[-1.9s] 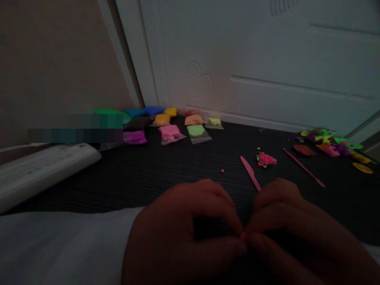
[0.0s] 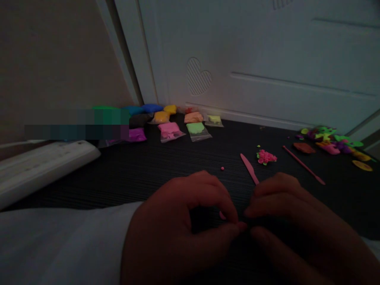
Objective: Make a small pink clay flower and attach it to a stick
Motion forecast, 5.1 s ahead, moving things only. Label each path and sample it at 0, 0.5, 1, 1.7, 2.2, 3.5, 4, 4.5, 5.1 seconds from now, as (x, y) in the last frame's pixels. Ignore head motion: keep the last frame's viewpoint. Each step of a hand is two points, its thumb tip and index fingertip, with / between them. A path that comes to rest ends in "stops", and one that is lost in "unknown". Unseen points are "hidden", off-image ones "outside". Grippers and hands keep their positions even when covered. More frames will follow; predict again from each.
flat pink clay petal: (242, 226) (242, 238) (241, 228) (240, 219) (235, 214) (234, 212) (234, 214) (238, 217) (238, 217)
left hand: (237, 229)/(240, 232) (238, 238)/(241, 242) (221, 219)/(229, 226) (217, 211)/(205, 214) (223, 207)/(208, 216) (219, 217)/(219, 221) (226, 221)/(217, 221) (230, 219)/(219, 219) (231, 216)/(219, 217)

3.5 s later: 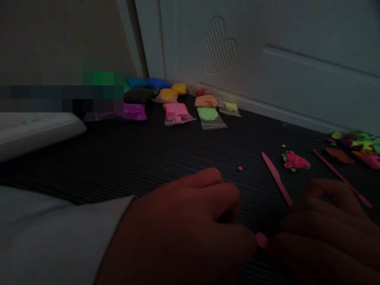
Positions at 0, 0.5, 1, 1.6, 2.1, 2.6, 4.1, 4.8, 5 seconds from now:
tiny pink clay piece: (240, 169) (240, 169) (240, 169) (240, 169) (240, 169) (240, 169) hidden (276, 185) (267, 171)
left hand: (237, 239)/(235, 244) (246, 247)/(232, 242) (257, 251)/(235, 240) (255, 243)/(234, 236) (253, 242)/(235, 234) (243, 243)/(245, 247) (253, 170)/(245, 168) (281, 187)/(280, 158) (277, 180)/(281, 149)
right hand: (295, 251)/(271, 255) (286, 259)/(266, 249) (286, 263)/(265, 246) (284, 258)/(265, 245) (293, 256)/(267, 247) (294, 256)/(267, 251) (308, 237)/(285, 228) (287, 210)/(283, 191) (282, 198)/(270, 181)

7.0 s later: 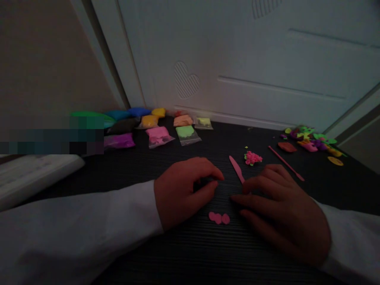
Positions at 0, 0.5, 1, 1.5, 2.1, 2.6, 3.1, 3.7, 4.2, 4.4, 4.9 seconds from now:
left hand: (214, 184)/(224, 182) (215, 185)/(225, 184) (215, 185)/(225, 185) (216, 187)/(225, 187) (215, 188)/(226, 187) (214, 187)/(225, 188) stops
right hand: (247, 213)/(231, 200) (247, 213)/(231, 201) (246, 216)/(231, 204) (249, 212)/(232, 204) (256, 213)/(235, 203) (257, 210)/(238, 202) (251, 212)/(230, 204) (252, 206)/(234, 196) (251, 203)/(232, 200) stops

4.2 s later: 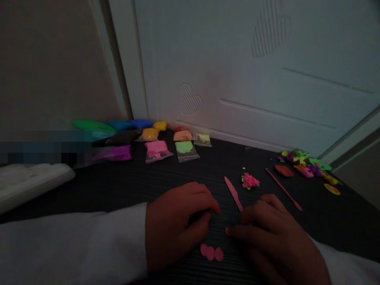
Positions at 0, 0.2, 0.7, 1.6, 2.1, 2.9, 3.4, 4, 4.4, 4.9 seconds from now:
tiny pink clay piece: (228, 231) (227, 229) hidden hidden hidden hidden (243, 234) (246, 239) (246, 242) (249, 242)
left hand: (206, 214)/(222, 216) (207, 215)/(221, 218) (207, 216)/(221, 218) (211, 218)/(222, 221) (212, 218)/(224, 221) (212, 223)/(224, 223) (212, 222)/(223, 222) (205, 219)/(224, 221) (219, 241)/(245, 228) (228, 265)/(257, 249)
right hand: (248, 237)/(228, 231) (246, 236)/(227, 231) (246, 238)/(227, 233) (251, 241)/(234, 234) (248, 245)/(233, 238) (247, 249)/(232, 236) (249, 239)/(244, 234) (254, 243)/(249, 244) (253, 246)/(249, 244) (256, 251)/(251, 247)

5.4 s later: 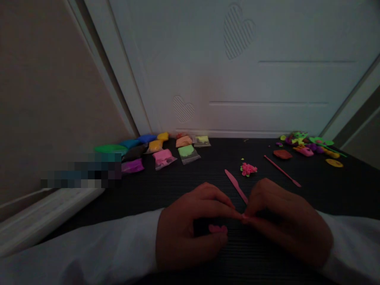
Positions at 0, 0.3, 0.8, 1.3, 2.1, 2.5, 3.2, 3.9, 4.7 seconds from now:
tiny pink clay piece: (244, 218) (243, 219) (242, 222) (242, 220) (239, 234) (238, 233) (220, 209) stops
left hand: (225, 238)/(248, 219) (224, 239)/(247, 212) (225, 245)/(252, 222) (225, 239)/(258, 222) (239, 235)/(246, 238) (235, 229)/(244, 234) (217, 209)/(227, 212) (201, 217)/(222, 211) (209, 216)/(220, 210)
right hand: (250, 218)/(249, 219) (245, 221)/(248, 222) (245, 221)/(240, 207) (247, 217)/(242, 197) (241, 238)/(233, 202) (242, 240)/(232, 202) (249, 215)/(235, 198) (251, 216)/(240, 216) (251, 217)/(240, 217)

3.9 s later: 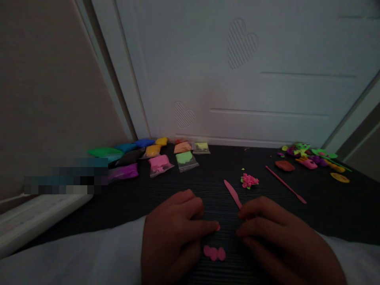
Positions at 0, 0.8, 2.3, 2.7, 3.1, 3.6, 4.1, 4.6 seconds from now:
tiny pink clay piece: (218, 228) (217, 230) (209, 216) (210, 216) (211, 217) (210, 215) stops
left hand: (197, 237)/(221, 230) (205, 236)/(219, 230) (205, 223)/(213, 212) (195, 221)/(214, 218) (196, 227)/(217, 219) (197, 218)/(214, 213) (196, 221)/(215, 216) (199, 219)/(214, 215)
right hand: (254, 239)/(241, 238) (254, 240)/(241, 240) (252, 240)/(237, 234) stops

